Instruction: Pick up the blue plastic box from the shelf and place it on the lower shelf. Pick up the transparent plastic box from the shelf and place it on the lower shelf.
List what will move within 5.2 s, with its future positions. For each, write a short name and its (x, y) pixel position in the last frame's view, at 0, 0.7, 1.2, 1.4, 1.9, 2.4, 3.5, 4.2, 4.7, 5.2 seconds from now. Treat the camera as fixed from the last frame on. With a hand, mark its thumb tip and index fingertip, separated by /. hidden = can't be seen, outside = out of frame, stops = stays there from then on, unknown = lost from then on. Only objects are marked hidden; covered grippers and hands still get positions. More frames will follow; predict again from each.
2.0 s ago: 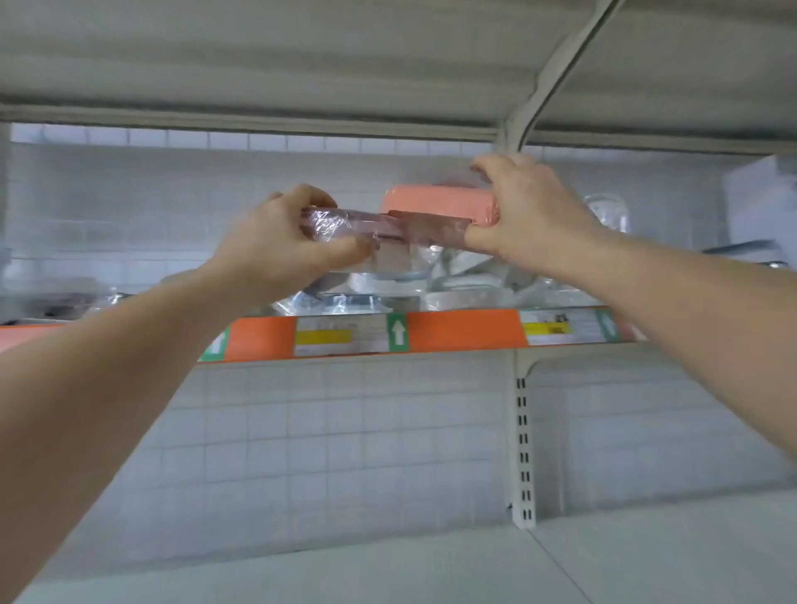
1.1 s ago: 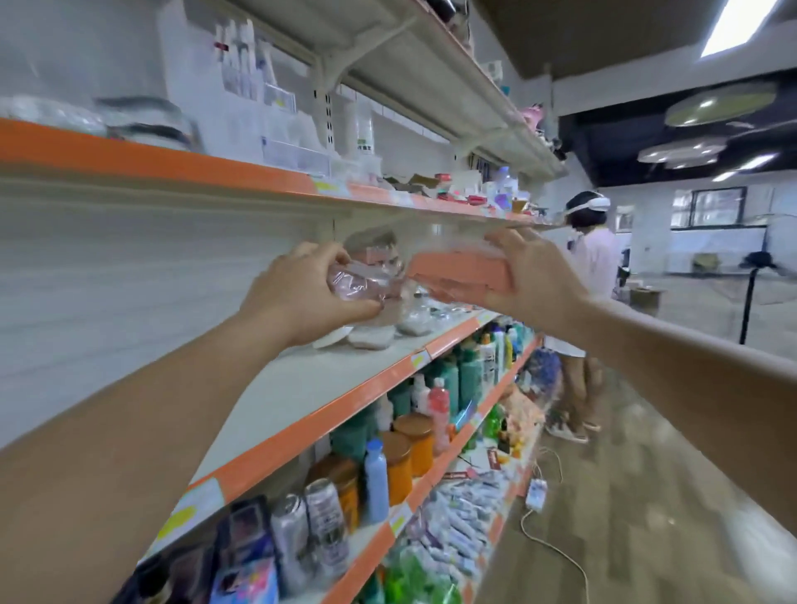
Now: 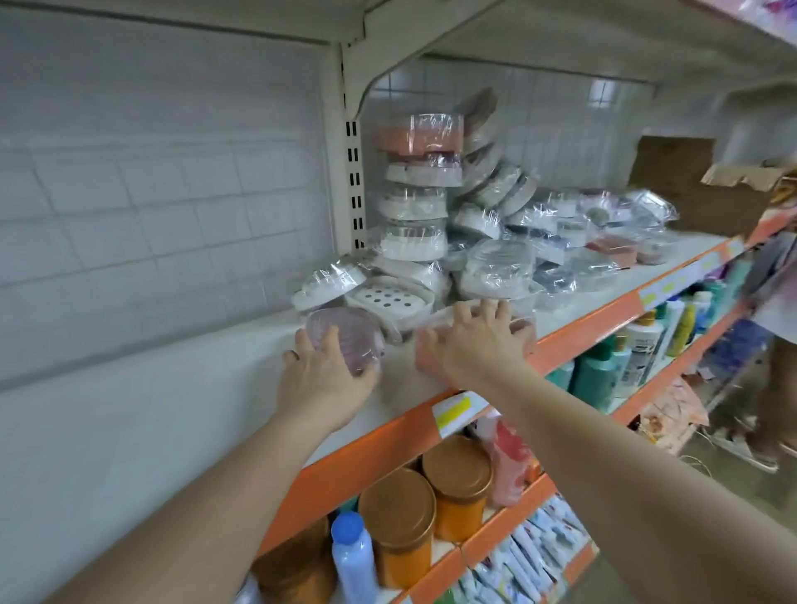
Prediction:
wrapped purple-lidded box: (345, 336) (345, 353) stops
wrapped salmon-pink box: (455, 339) (431, 351) stops
left hand: (378, 353)/(332, 316) outside unknown
right hand: (426, 327)/(462, 311) outside/(11, 324) unknown

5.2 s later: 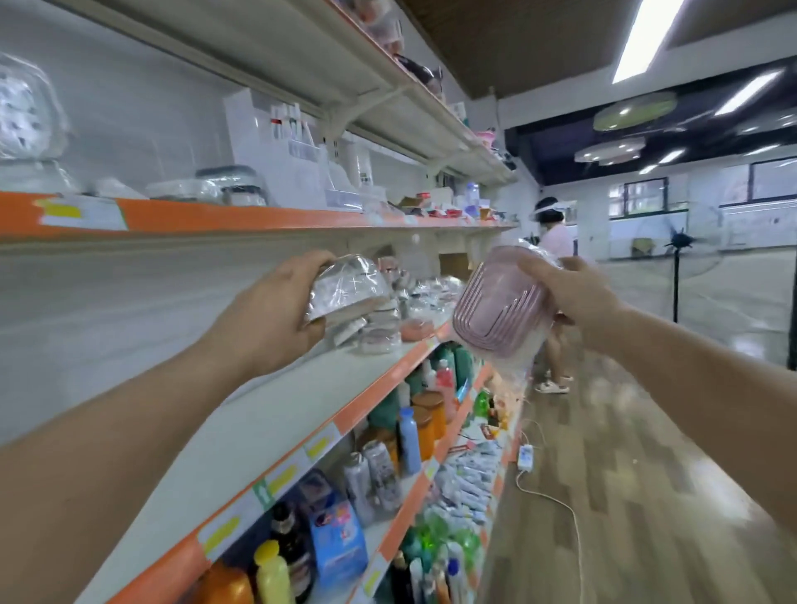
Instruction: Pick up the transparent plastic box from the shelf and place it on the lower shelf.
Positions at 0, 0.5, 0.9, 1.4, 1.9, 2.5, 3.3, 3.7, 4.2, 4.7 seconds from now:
wrapped gray-lidded white box: (347, 293) (397, 325) (398, 316) (379, 318) (387, 314) hidden hidden hidden hidden hidden
wrapped mauve ribbed-lid box: (504, 305) (493, 344) (447, 324) (404, 318) (398, 319) hidden hidden hidden hidden hidden
left hand: (325, 316)/(334, 251) (388, 341)/(387, 308) (387, 329)/(387, 301) (401, 333)/(381, 313) (390, 321)/(376, 300) (327, 312)/(301, 272) unknown
right hand: (509, 245)/(524, 258) (504, 316)/(502, 325) (460, 306)/(461, 304) (411, 312)/(414, 301) (402, 315)/(398, 304) (338, 317)/(315, 296) outside outside unknown

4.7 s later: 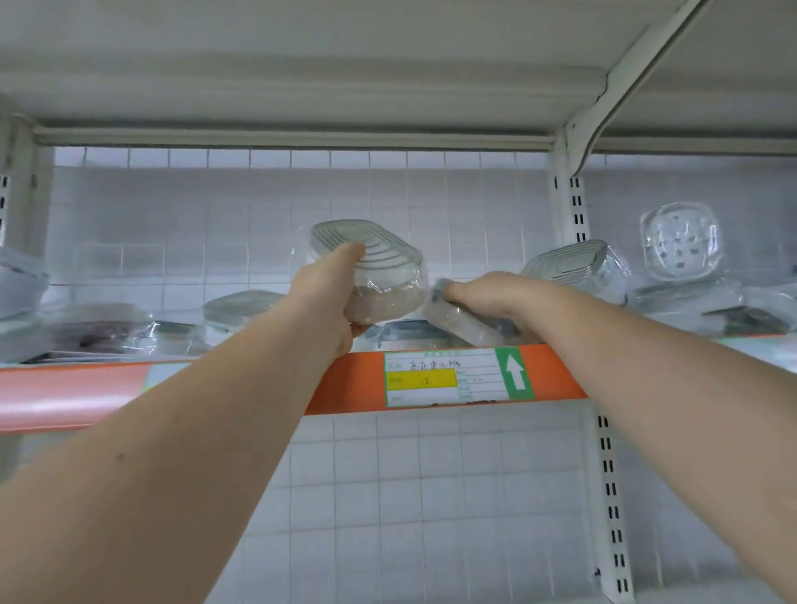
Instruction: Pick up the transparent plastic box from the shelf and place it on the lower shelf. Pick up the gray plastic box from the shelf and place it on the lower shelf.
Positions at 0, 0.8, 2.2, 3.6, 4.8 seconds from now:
wrapped gray ribbed-lid box: (367, 268) (760, 177) outside outside hidden
wrapped blue ribbed-lid box: (467, 316) outside outside outside hidden
left hand: (367, 245)/(363, 259) outside/(642, 171) outside outside (700, 472)/(560, 370)
right hand: (437, 285)/(456, 307) outside outside outside outside/(704, 244)

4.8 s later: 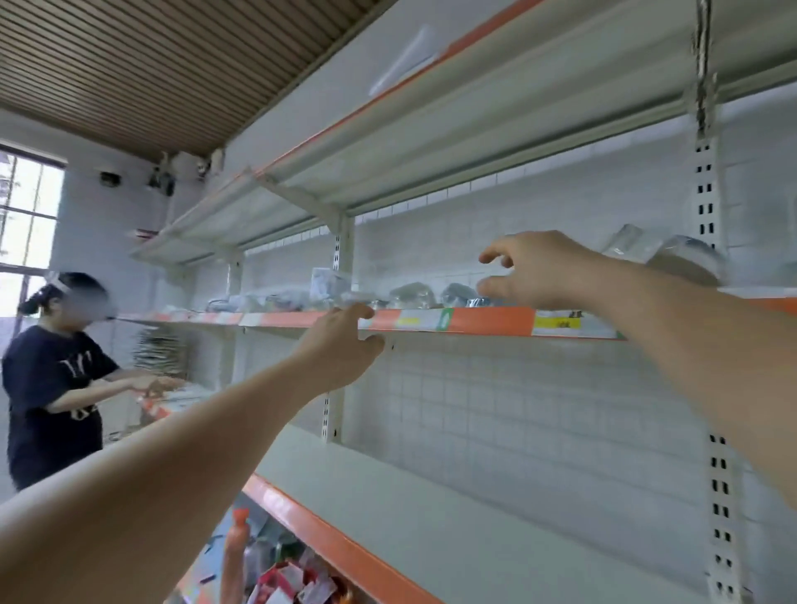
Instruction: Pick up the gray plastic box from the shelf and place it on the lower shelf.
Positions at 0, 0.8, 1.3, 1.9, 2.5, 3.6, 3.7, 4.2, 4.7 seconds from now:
wrapped gray-green ribbed-lid box: hidden (309, 304) (329, 305) (327, 298) (321, 308) (313, 284) (306, 273) (333, 260) outside
wrapped purple ribbed-lid box: hidden (364, 303) (364, 303) (368, 303) (367, 279) (359, 266) (356, 263) (428, 239) hidden
left hand: (381, 331)/(376, 306) (301, 287)/(301, 275) (327, 311)/(332, 290) (329, 299)/(318, 286) (320, 295)/(329, 292) (321, 280)/(322, 266) (318, 274)/(318, 258) (343, 266)/(363, 232) outside
right hand: (473, 281)/(474, 253) (319, 272)/(328, 258) (348, 286)/(348, 275) (338, 293)/(348, 293) (361, 269)/(355, 267) (333, 282)/(344, 249) (331, 278)/(340, 243) (385, 280)/(403, 209) unknown

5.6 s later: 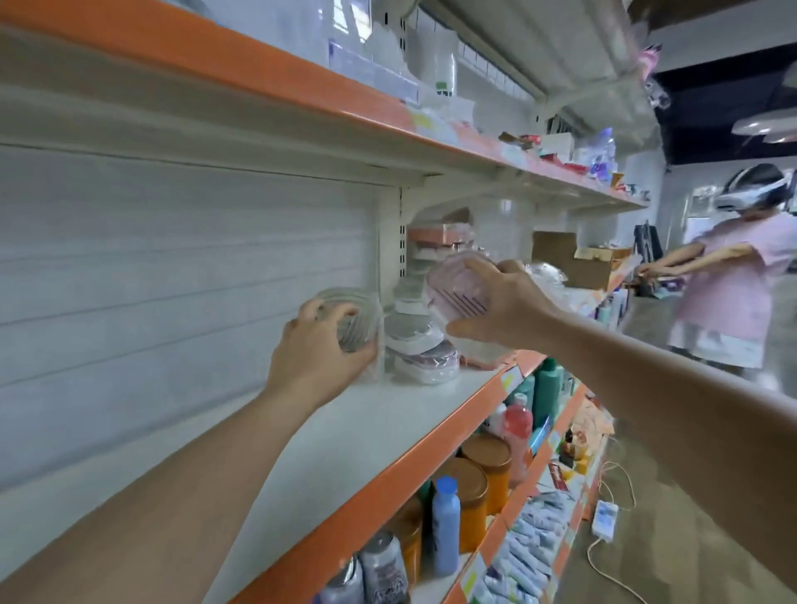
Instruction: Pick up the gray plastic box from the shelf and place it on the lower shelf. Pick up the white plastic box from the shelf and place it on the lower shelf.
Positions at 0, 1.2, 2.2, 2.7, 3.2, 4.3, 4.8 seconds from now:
wrapped gray-green ribbed-lid box: (350, 326) (357, 365) stops
wrapped purple ribbed-lid box: (462, 294) (382, 319) hidden hidden hidden hidden hidden
left hand: (377, 338)/(358, 304) (324, 332)/(299, 303) unknown
right hand: (443, 328)/(459, 257) (338, 316)/(344, 310) unknown

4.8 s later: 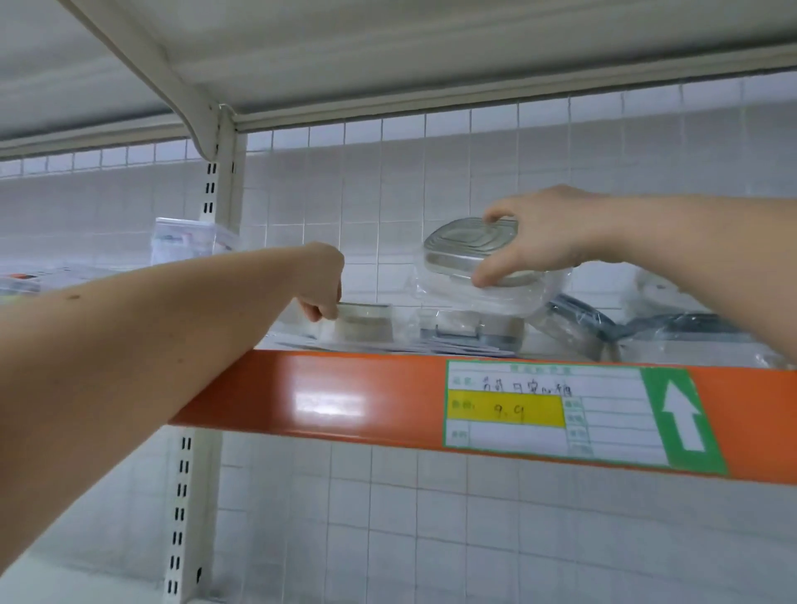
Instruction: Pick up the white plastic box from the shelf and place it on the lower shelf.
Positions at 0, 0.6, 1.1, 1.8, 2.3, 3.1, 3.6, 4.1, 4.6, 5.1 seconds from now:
wrapped translucent gray box: (357, 324) (526, 158) hidden hidden hidden hidden hidden hidden hidden hidden
wrapped gray-lidded white box: (483, 262) (679, 124) hidden hidden hidden hidden hidden hidden hidden hidden
left hand: (340, 321)/(340, 309) (459, 132)/(484, 103) unknown
right hand: (466, 279)/(478, 224) (658, 140)/(700, 51) unknown

